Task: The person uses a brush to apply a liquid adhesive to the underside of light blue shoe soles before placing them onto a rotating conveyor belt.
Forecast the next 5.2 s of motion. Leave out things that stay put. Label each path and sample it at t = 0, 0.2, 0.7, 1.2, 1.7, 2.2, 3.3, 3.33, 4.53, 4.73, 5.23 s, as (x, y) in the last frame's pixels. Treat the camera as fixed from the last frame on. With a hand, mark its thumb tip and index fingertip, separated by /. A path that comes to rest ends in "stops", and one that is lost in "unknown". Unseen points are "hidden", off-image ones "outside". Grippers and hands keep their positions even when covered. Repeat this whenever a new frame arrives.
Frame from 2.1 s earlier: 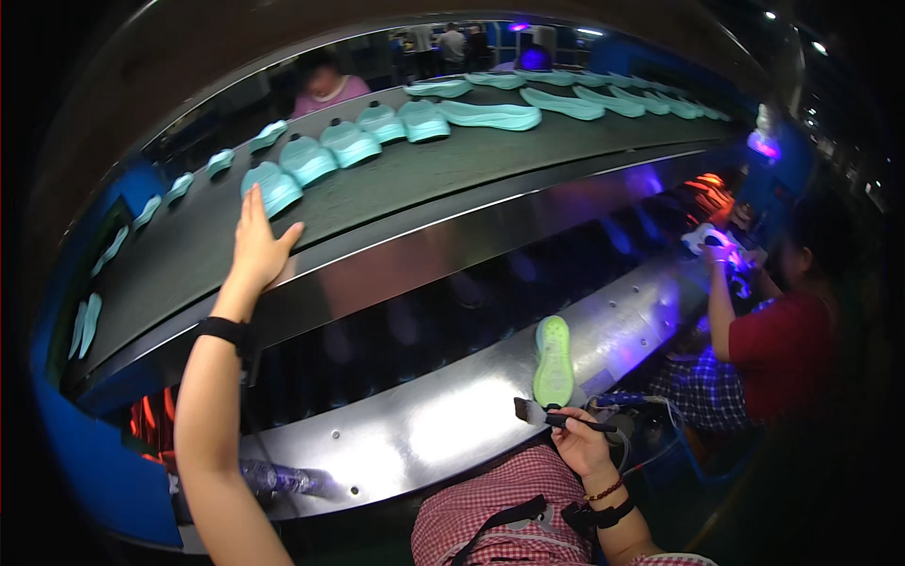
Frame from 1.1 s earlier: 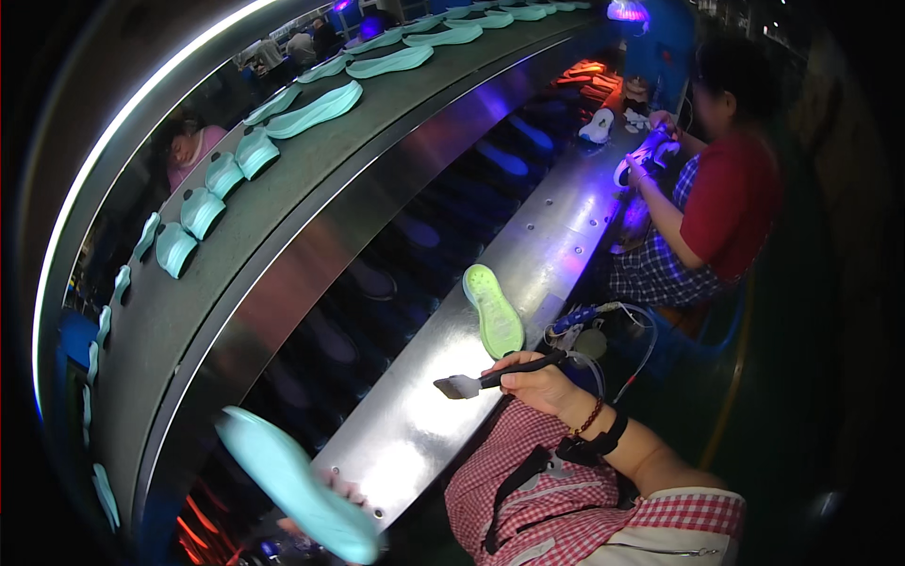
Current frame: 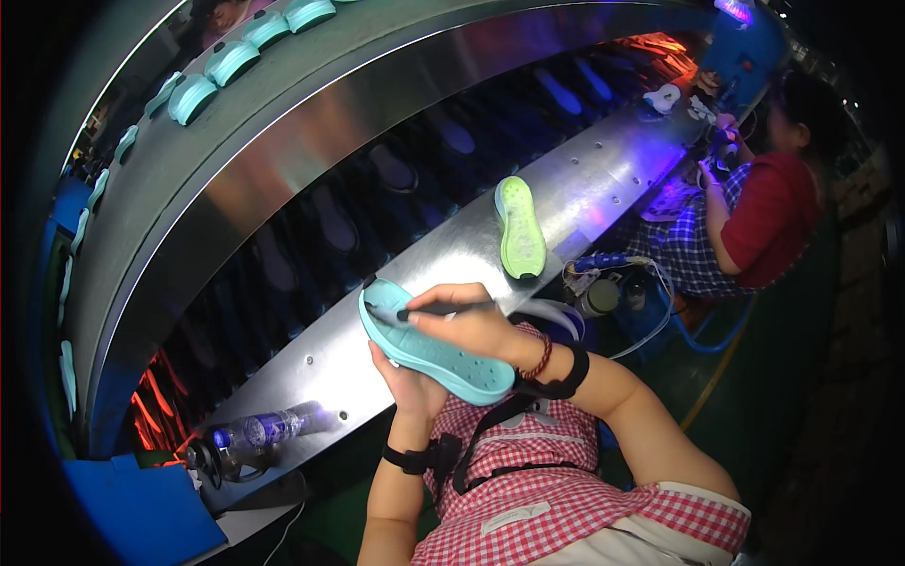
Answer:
black-handled glue brush: (421, 313) (459, 370) (464, 341) (474, 366) (467, 351) (487, 346) (522, 404) (522, 405) (470, 341) (484, 415) (471, 363)
light blue shoe sole: (428, 350) (387, 342) (415, 346) (406, 342) (398, 339) (344, 342) (434, 320) (435, 322) (412, 366) (377, 358) (351, 358)
left hand: (369, 341)/(412, 307) (331, 345)/(379, 309) (344, 338)/(392, 302) (338, 353)/(384, 307) (326, 352)/(377, 303) (279, 382)/(311, 297) (373, 349)/(416, 334) (380, 355)/(422, 338) (332, 355)/(392, 310) (302, 366)/(358, 315) (268, 380)/(314, 307)
right hand: (417, 322)/(411, 306) (453, 382)/(440, 372) (449, 360)/(431, 345) (454, 380)/(438, 368) (457, 370)/(443, 353) (482, 361)/(471, 345) (508, 423)/(485, 417) (508, 418)/(486, 410) (461, 364)/(451, 348) (469, 413)/(457, 404) (470, 405)/(451, 389)

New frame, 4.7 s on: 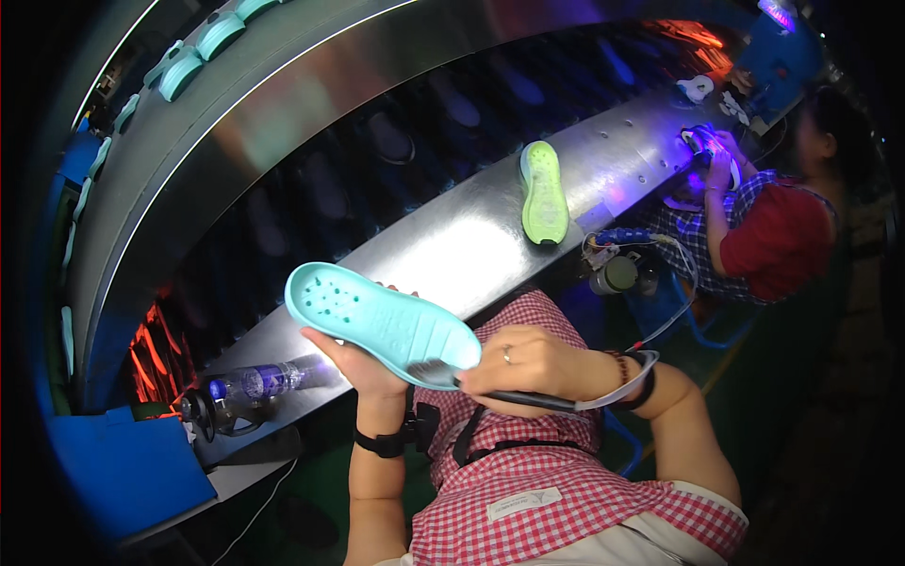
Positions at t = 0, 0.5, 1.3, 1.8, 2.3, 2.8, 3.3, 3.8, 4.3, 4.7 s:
black-handled glue brush: (495, 393) (489, 339) (470, 350) (465, 343) (490, 377) (521, 350) (519, 243) (576, 257) (538, 256) (532, 248)
light blue shoe sole: (385, 325) (358, 322) (340, 267) (336, 254) (442, 271) (446, 320) (441, 297) (175, 309) (71, 314) (71, 314)
light blue shoe sole: (180, 74) (180, 74) (180, 74) (180, 74) (180, 74) (180, 74) (180, 74) (180, 74) (180, 74) (129, 88)
left hand: (303, 331)/(366, 277) (266, 348)/(319, 269) (305, 345)/(339, 282) (293, 336)/(331, 273) (346, 308)/(397, 284) (393, 332)/(422, 316) (390, 320)/(434, 306) (124, 418)/(132, 367) unknown
right hand: (479, 389)/(468, 380) (484, 384)/(466, 367) (466, 375)/(451, 357) (462, 367)/(445, 349) (491, 397)/(476, 393) (533, 369)/(507, 369) (511, 255)/(499, 241) (601, 254)/(579, 241) (560, 251)/(544, 244) (550, 245)/(535, 239)

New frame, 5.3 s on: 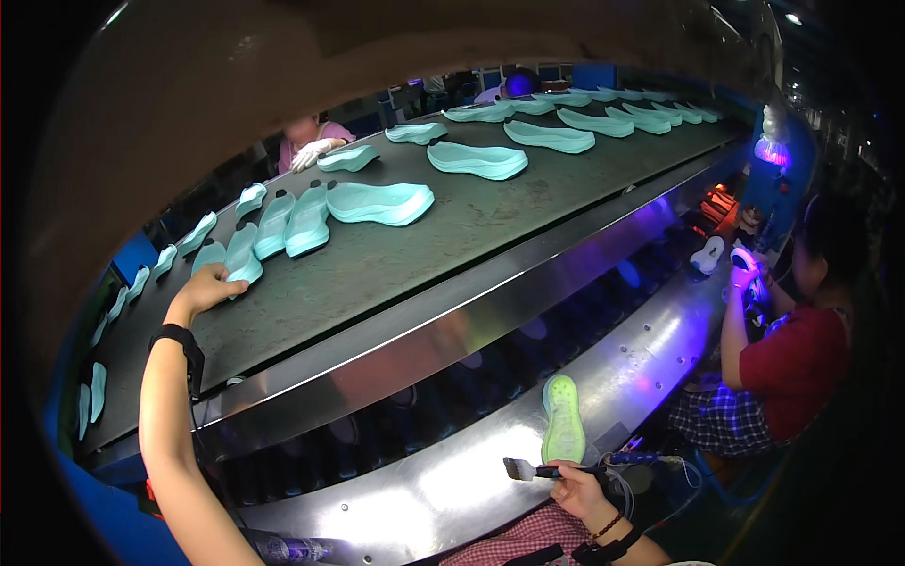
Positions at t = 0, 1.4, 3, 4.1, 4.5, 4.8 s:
black-handled glue brush: (549, 471) (479, 514) outside (488, 559) outside outside
light blue shoe sole: (243, 258) (450, 533) (422, 530) (365, 514) (419, 486) (469, 512)
left hand: (247, 287)/(228, 286) (382, 533)/(448, 513) (366, 537)/(416, 514) (306, 549)/(349, 501) (370, 544)/(414, 521) (404, 539)/(441, 528)
right hand: (563, 467)/(552, 463) (480, 517)/(470, 505) outside outside/(471, 563) outside outside

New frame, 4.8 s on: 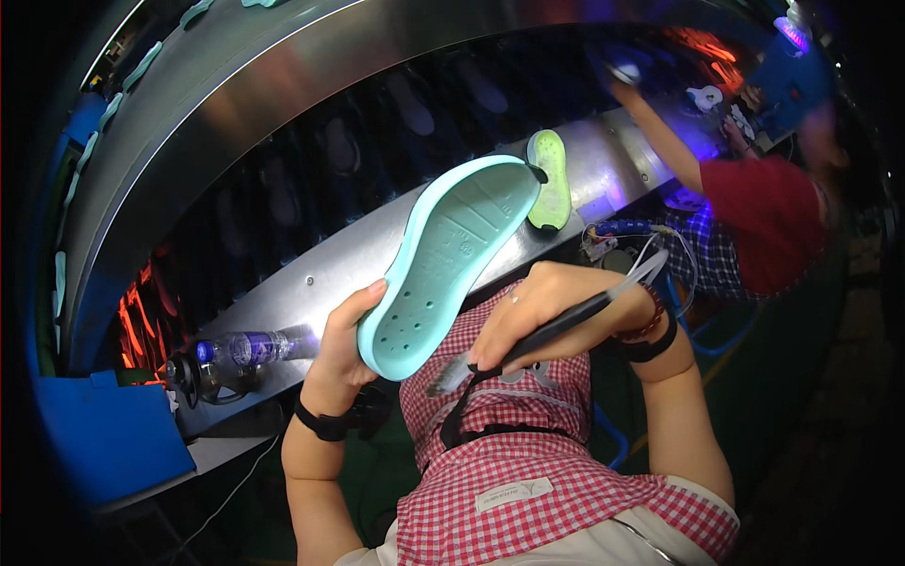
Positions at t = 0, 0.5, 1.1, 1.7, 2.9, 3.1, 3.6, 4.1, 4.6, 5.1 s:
black-handled glue brush: (516, 351) (525, 322) (480, 301) (464, 350) (481, 286) (482, 290) (482, 306) (487, 328) (495, 308) (518, 327)
light blue shoe sole: (445, 262) (428, 303) (394, 309) (356, 297) (391, 214) (389, 211) (388, 212) (375, 192) (378, 181) (480, 256)
left hand: (371, 281)/(415, 272) (354, 316)/(402, 309) (316, 289)/(384, 245) (274, 312)/(343, 232) (343, 276)/(391, 224) (342, 277)/(391, 225) (338, 278)/(388, 226) (318, 269)/(371, 208) (309, 273)/(354, 214) (404, 259)/(444, 242)
right hand: (515, 370)/(490, 364) (524, 339)/(504, 334) (476, 319)/(461, 297) (450, 367)/(435, 350) (488, 290)/(473, 276) (486, 296)/(472, 280) (478, 318)/(467, 296) (479, 340)/(463, 316) (488, 329)/(469, 310) (518, 352)/(493, 342)

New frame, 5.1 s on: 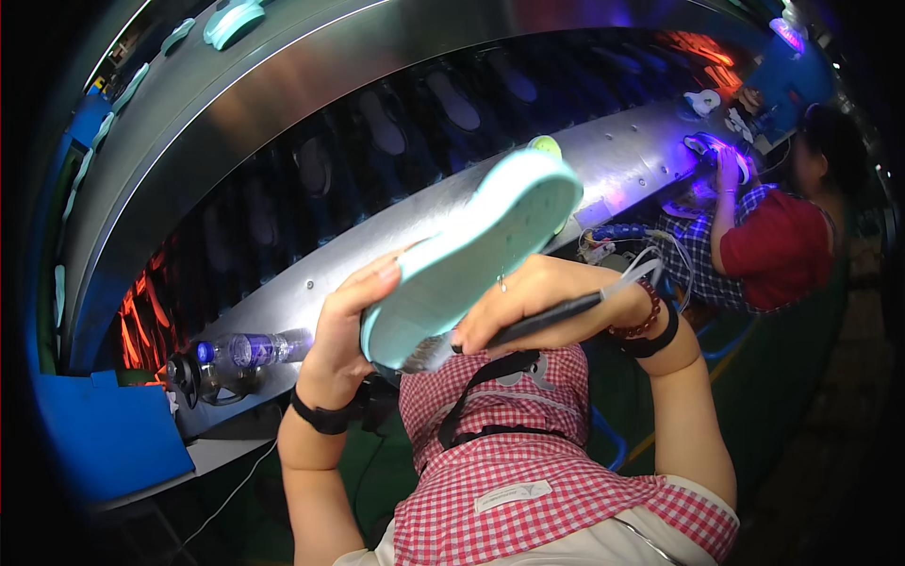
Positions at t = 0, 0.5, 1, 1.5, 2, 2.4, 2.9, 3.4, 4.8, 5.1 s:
black-handled glue brush: (502, 334) (527, 326) (498, 311) (508, 225) (528, 240) (535, 245) (548, 250) (540, 236) (444, 294) (490, 292)
light blue shoe sole: (467, 262) (450, 300) (433, 276) (439, 260) (57, 253) (61, 276) stops
light blue shoe sole: (233, 23) (233, 23) (233, 23) (233, 23) (233, 23) (233, 23) (207, 16) (187, 117) (417, 275) (411, 282)
left hand: (389, 265)/(431, 248) (404, 294)/(433, 280) (386, 291)/(424, 270) (390, 283)/(427, 269) (55, 353)/(57, 295) (114, 128)/(122, 120) (223, 79)/(193, 44) (141, 195)/(146, 173) (361, 276)/(405, 243) (338, 281)/(399, 245)
right hand: (502, 359)/(477, 349) (545, 336)/(514, 333) (502, 327)/(479, 310) (500, 223)/(495, 209) (551, 236)/(535, 222) (552, 242)/(542, 232) (563, 247)/(554, 240) (556, 236)/(544, 224) (437, 302)/(425, 282) (479, 309)/(462, 291)

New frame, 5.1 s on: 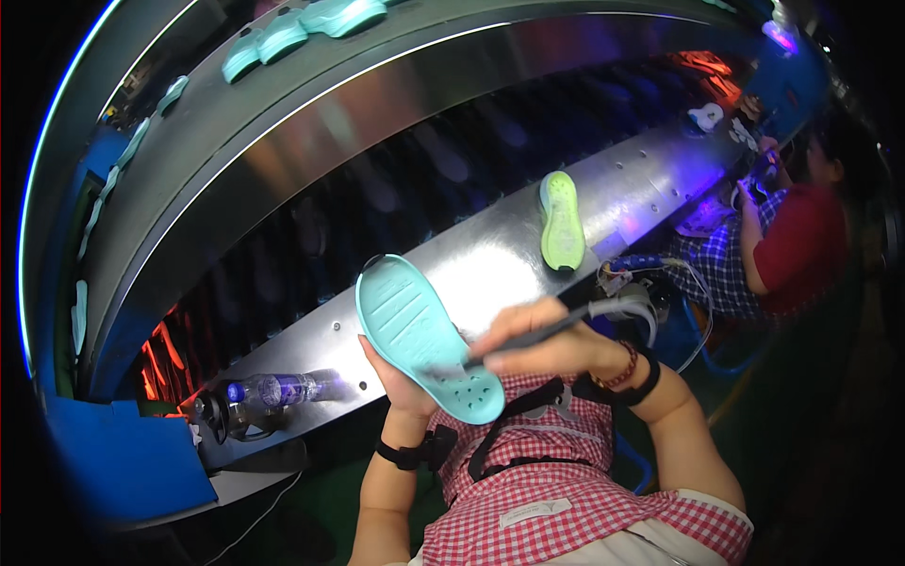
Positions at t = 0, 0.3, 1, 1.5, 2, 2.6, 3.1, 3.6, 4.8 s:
black-handled glue brush: (502, 347) (485, 374) (500, 340) (487, 369) (532, 375) (533, 335) (509, 330) (528, 379) (497, 362)
light blue shoe sole: (426, 340) (433, 344) (351, 334) (391, 273) (475, 326) (447, 337) (430, 349) (417, 347) (384, 288)
left hand: (355, 338)/(412, 300) (363, 340)/(408, 297) (282, 378)/(326, 294) (357, 354)/(403, 299) (408, 339)/(451, 332) (347, 361)/(402, 345) (361, 330)/(428, 297) (337, 341)/(408, 292) (326, 359)/(377, 292)
right hand: (492, 363)/(475, 347) (476, 378)/(457, 362) (499, 379)/(481, 360) (491, 381)/(472, 361) (533, 403)/(510, 398) (538, 369)/(517, 355) (502, 347)/(492, 330) (508, 392)/(497, 380) (504, 374)/(489, 358)

